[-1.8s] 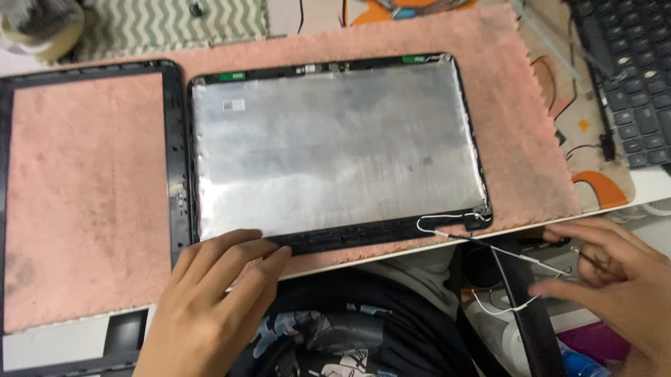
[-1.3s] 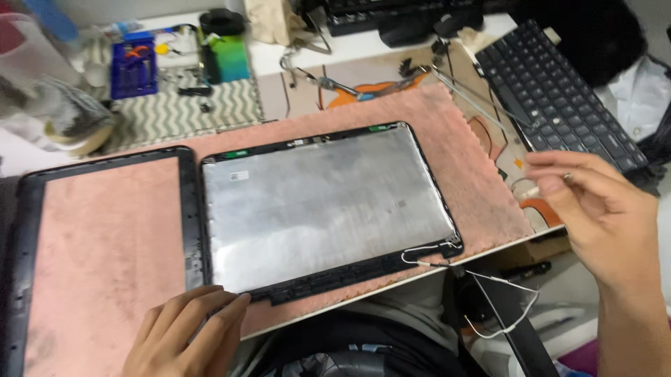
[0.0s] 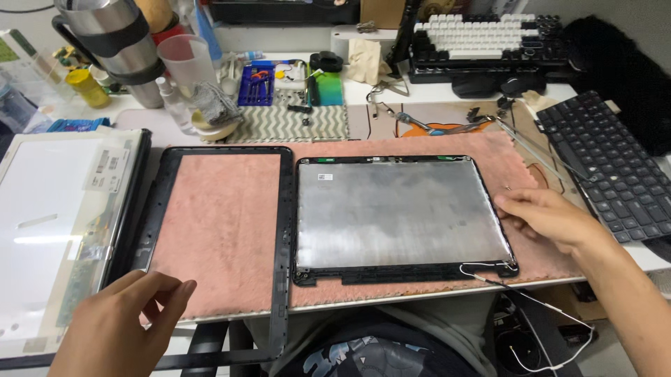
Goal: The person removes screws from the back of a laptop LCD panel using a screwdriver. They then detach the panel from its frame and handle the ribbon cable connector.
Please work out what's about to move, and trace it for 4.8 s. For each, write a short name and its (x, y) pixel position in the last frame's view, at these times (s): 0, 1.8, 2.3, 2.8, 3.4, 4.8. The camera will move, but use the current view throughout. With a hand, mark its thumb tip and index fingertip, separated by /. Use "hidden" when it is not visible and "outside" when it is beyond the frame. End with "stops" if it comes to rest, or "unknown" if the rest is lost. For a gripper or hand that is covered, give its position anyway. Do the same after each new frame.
foil-lined laptop lid cover: (398, 218) hidden hidden hidden (287, 221) (258, 224)
white-backed LCD panel: (47, 230) (47, 230) (47, 230) (47, 230) (47, 230) (62, 229)
left hand: (188, 296)/(182, 311) outside outside outside outside outside

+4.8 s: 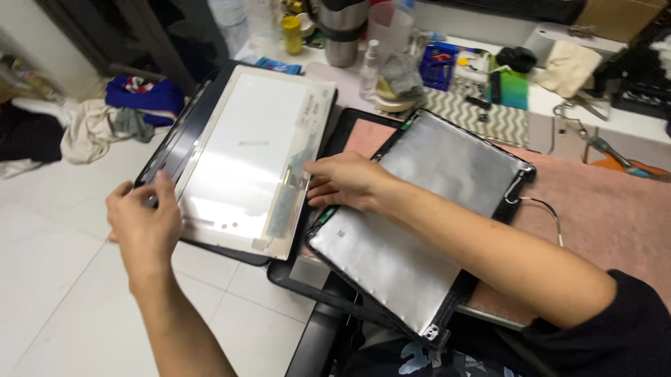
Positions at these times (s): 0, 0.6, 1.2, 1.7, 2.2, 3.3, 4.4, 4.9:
white-backed LCD panel: (257, 162) (269, 159) (507, 261) (609, 366) (604, 312) (549, 317) (656, 314) (630, 343)
left hand: (161, 179)/(172, 198) (134, 167)/(124, 165) (453, 177)/(455, 138) (597, 269)/(594, 261) (560, 224)/(541, 198) (560, 266)/(540, 238) unknown
right hand: (300, 168)/(301, 183) (324, 150)/(334, 164) (623, 313)/(615, 324) outside outside outside outside outside

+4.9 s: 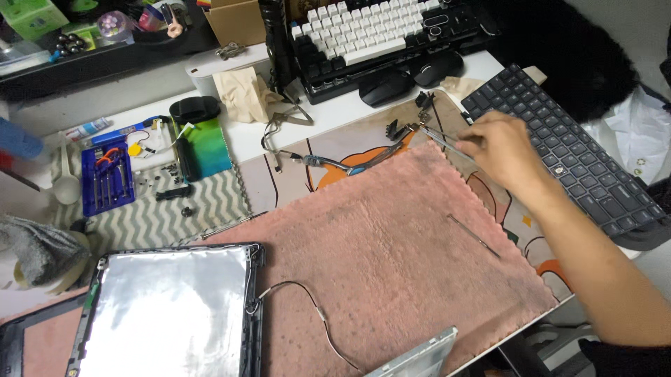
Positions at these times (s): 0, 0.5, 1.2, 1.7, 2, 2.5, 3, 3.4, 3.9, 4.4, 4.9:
white-backed LCD panel: (419, 361) outside outside outside outside outside outside outside outside outside outside
metal hinge bracket: (461, 143) (466, 117) (477, 194) (437, 212) (408, 243) (384, 275) (443, 181) (411, 176) stops
metal hinge bracket: (451, 147) (451, 147) (451, 147) (451, 147) (451, 147) (451, 147) (451, 147) (451, 147) (413, 125) (451, 98) (363, 194)
left hand: outside/(254, 343) outside outside outside outside/(220, 373) outside/(210, 361) outside outside outside outside outside
right hand: (457, 148)/(458, 138) (477, 119)/(475, 118) (508, 187)/(493, 167) (490, 222)/(491, 190) (459, 251)/(458, 236) (430, 284)/(426, 270) (451, 191)/(446, 181) (439, 205)/(420, 198) (399, 141)/(382, 119) (468, 68)/(450, 42) (480, 212)/(490, 185)

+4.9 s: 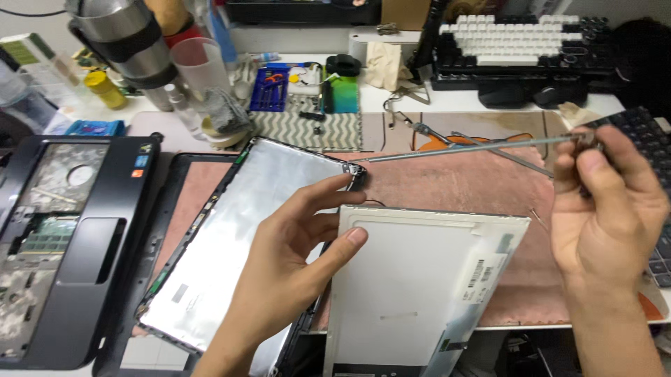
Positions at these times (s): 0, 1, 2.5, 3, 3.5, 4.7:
white-backed LCD panel: (419, 293) (417, 289) (418, 299) (425, 298) (432, 293) (411, 236)
metal hinge bracket: (472, 148) (427, 219) (431, 247) (433, 251) (428, 241) (337, 175)
left hand: (359, 235)/(353, 182) (350, 240)/(348, 220) (366, 275)/(367, 261) (375, 276)/(377, 267) (383, 261)/(382, 262) (360, 260)/(379, 247)
right hand: (587, 162)/(607, 137) (552, 238)/(562, 224) (537, 282)/(538, 275) (544, 287)/(544, 279) (588, 234)/(546, 226) (319, 132)/(321, 131)

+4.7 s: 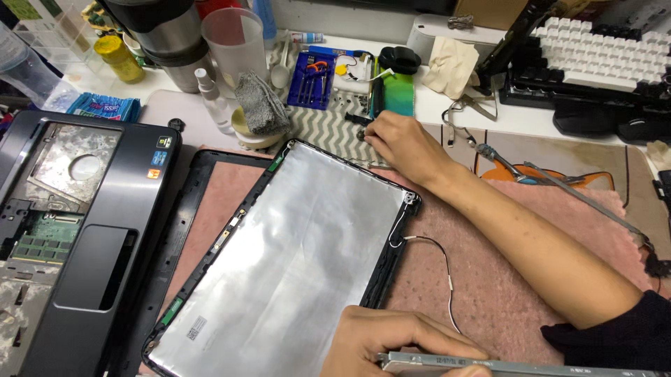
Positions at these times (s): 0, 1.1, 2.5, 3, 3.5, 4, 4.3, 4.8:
white-backed LCD panel: (545, 373) outside outside outside outside outside outside outside
metal hinge bracket: (535, 368) (510, 361) (498, 343) (488, 338) (486, 336) (487, 341) (493, 348) (525, 356)
left hand: outside/(483, 363) (467, 364)/(464, 357) (467, 352)/(462, 337) (458, 346)/(455, 336) (449, 344)/(445, 333) (450, 347)/(442, 332) (457, 353)/(447, 334) (478, 363)/(470, 349)
right hand: (366, 142)/(367, 141) (622, 367)/(622, 348) (627, 362)/(616, 333) (627, 366)/(615, 322) (621, 365)/(612, 324) outside/(668, 311) (646, 244)/(631, 230) (456, 261)/(446, 244)

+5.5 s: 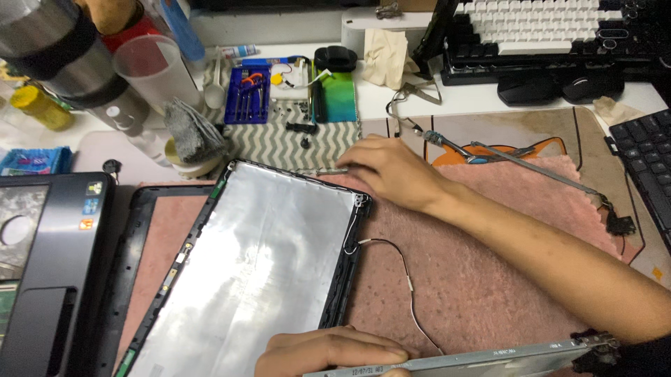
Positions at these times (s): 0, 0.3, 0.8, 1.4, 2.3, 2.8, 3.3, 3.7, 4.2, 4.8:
white-backed LCD panel: (472, 367) (462, 373) outside outside outside outside outside outside outside (429, 375)
metal hinge bracket: (461, 358) (457, 356) (445, 346) (418, 340) (416, 344) (422, 340) (423, 340) (422, 340) (426, 339) (407, 327)
silver precision screwdriver with cap: (323, 171) (316, 173) (389, 154) outside (635, 277) (641, 290) (646, 304) (630, 293) (593, 314) (636, 304)
left hand: outside/(402, 365) (409, 373)/(399, 355) (399, 362)/(394, 347) (380, 355)/(375, 338) (380, 357)/(373, 338) (381, 354)/(373, 337) (385, 355)/(379, 338) (386, 357)/(381, 340) (387, 352)/(382, 337) (366, 338)/(365, 328)
right hand: (350, 178)/(339, 171) (325, 188)/(323, 168) (386, 159)/(380, 155) outside (608, 270)/(615, 251) unknown

